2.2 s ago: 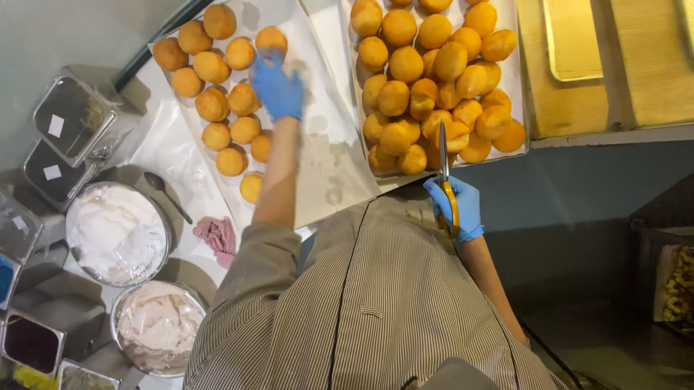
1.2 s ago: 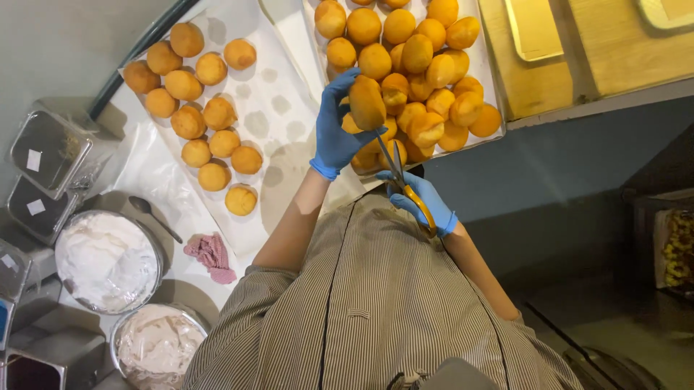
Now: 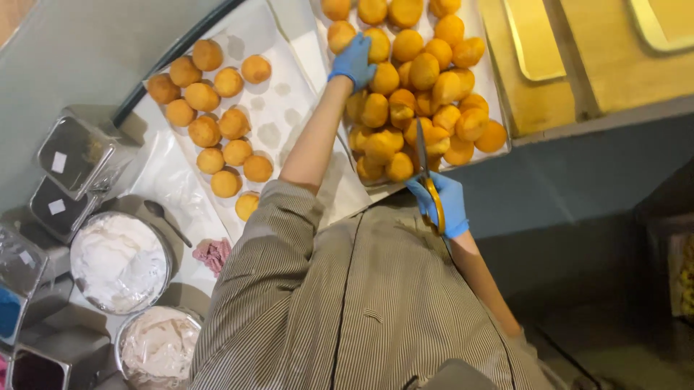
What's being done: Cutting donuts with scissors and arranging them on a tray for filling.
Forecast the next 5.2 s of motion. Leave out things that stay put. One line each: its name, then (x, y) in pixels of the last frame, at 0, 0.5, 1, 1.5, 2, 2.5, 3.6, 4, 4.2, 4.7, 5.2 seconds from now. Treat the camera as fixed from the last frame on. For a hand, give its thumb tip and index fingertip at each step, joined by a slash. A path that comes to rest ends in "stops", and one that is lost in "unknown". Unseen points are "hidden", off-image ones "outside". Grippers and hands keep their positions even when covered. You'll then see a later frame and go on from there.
yellow-handled scissors: (426, 178) (439, 186) (408, 193) (414, 192) (407, 175) (410, 166) (408, 178) (402, 186) (407, 180) (404, 175) (446, 182)
round golden donut: (256, 68) (307, 88) (363, 109) (383, 113) (386, 132) (383, 112) (387, 53) stops
round golden donut: (228, 82) (228, 82) (228, 82) (228, 82) (228, 82) (228, 82) (310, 93) (368, 117) (391, 139) (384, 131) (428, 110)
left hand: (372, 57)/(367, 34) (286, 89)/(275, 69) (375, 136)/(352, 86) (401, 137)/(380, 87) (402, 150)/(374, 103) (374, 123)/(370, 80) (325, 110)/(306, 78) (379, 139)/(370, 98) (396, 161)/(389, 119) (386, 143)/(365, 95) (414, 110)/(431, 93)
right hand: (408, 183)/(411, 188) (423, 190)/(424, 193) (398, 204)/(392, 186) (402, 206)/(394, 185) (393, 191)/(395, 178) (391, 174)/(391, 174) (398, 187)/(392, 180) (390, 201)/(382, 182) (393, 192)/(388, 174) (388, 193)/(393, 176) (425, 187)/(427, 191)

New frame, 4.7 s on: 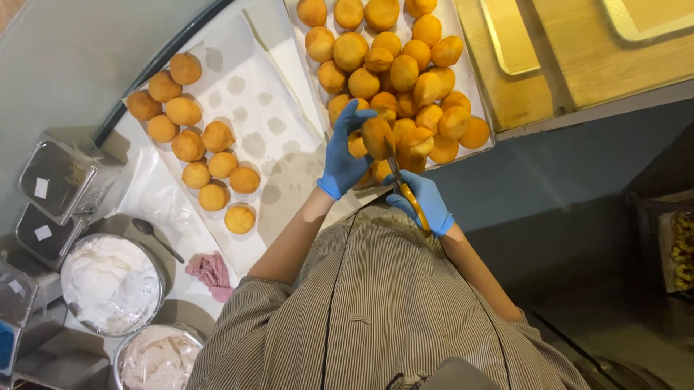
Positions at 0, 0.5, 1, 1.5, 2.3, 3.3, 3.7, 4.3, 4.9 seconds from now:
yellow-handled scissors: (399, 180) (441, 184) (434, 198) (423, 197) (397, 189) (413, 172) (413, 173) (383, 196) (402, 186)
round golden donut: (377, 138) (418, 116) (400, 122) stops
round golden donut: (217, 135) (217, 135) (238, 131) (279, 124) (365, 143) (363, 51) (362, 29) stops
round golden donut: (184, 68) (184, 68) (184, 68) (184, 68) (184, 68) (184, 68) (185, 62) (276, 99) (373, 147)
left hand: (380, 150)/(357, 104) (405, 117)/(420, 100) (240, 138)/(229, 121) (292, 138)/(278, 112) (385, 160)/(367, 118) (377, 42)/(376, 20) (215, 78)/(197, 63) (336, 137)/(306, 97) (391, 168)/(367, 116)
right hand: (385, 198)/(389, 182) (421, 191)/(423, 194) (421, 203)/(420, 202) (409, 203)/(409, 202) (384, 203)/(376, 186) (395, 181)/(399, 182) (396, 180)/(398, 180) (372, 209)/(365, 190) (387, 197)/(386, 183)

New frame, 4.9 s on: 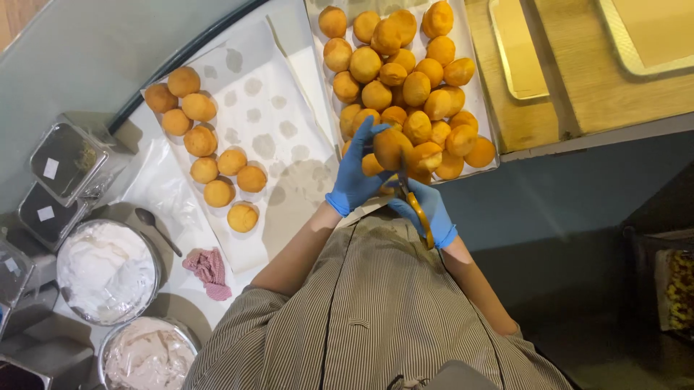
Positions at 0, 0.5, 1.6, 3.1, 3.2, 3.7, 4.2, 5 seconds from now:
yellow-handled scissors: (407, 191) (404, 184) (395, 187) (409, 169) (413, 166) (416, 166) (401, 174) (389, 201)
round golden donut: (393, 149) (361, 104) (337, 26) stops
round golden donut: (198, 106) (198, 106) (259, 138) (384, 111) (394, 62) (408, 36) stops
round golden donut: (183, 81) (183, 81) (183, 81) (183, 81) (183, 81) (183, 81) (220, 74) (348, 146)
left hand: (396, 172)/(376, 120) (358, 121)/(349, 76) (259, 151)/(247, 123) (380, 125)/(373, 75) (385, 84)/(389, 39) (300, 33)/(294, 28) (234, 94)/(221, 72) (373, 166)/(354, 125)
right hand: (391, 201)/(390, 187) (387, 192)/(390, 190) (384, 195)/(384, 193) (390, 179)/(392, 182) (396, 171)/(396, 176) (403, 172)/(399, 175) (388, 180)/(386, 181) (376, 217)/(367, 197)

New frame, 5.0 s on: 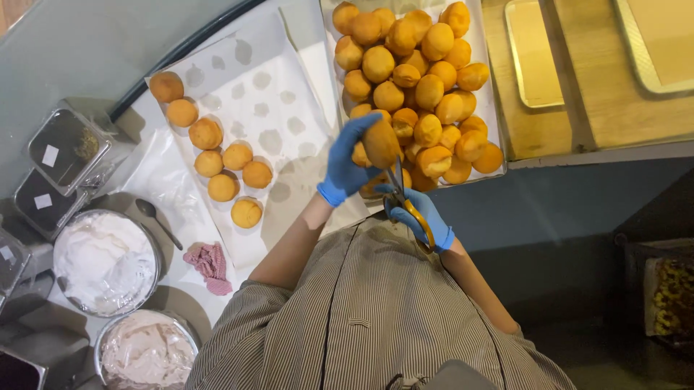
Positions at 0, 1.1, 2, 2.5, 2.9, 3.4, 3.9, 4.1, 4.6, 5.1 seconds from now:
yellow-handled scissors: (402, 198) (442, 190) (406, 189) (398, 191) (409, 191) (402, 185) (431, 178) (432, 191) (407, 200) (404, 199)
round golden donut: (381, 143) (420, 60) (419, 48) stops
round golden donut: (166, 87) (166, 87) (204, 65) (348, 101) (397, 145) (393, 151) (415, 84) stops
round golden donut: (257, 173) (257, 173) (257, 173) (257, 173) (257, 173) (257, 173) (257, 173) (257, 173) (304, 153) (371, 130)
left hand: (390, 162)/(375, 120) (421, 75)/(422, 44) (225, 85)/(198, 63) (370, 131)/(349, 87) (398, 165)/(386, 123) (390, 168)/(380, 131) (394, 109)/(394, 82) (308, 129)/(301, 119) (309, 163)/(300, 138) (375, 151)/(362, 100)
right hand: (390, 214)/(381, 192) (425, 196)/(420, 202) (397, 196)/(392, 195) (386, 207)/(377, 187) (394, 203)/(388, 183) (387, 198)/(389, 184) (414, 186)/(415, 189) (416, 195)/(415, 198) (394, 207)/(393, 202) (393, 216)/(385, 194)

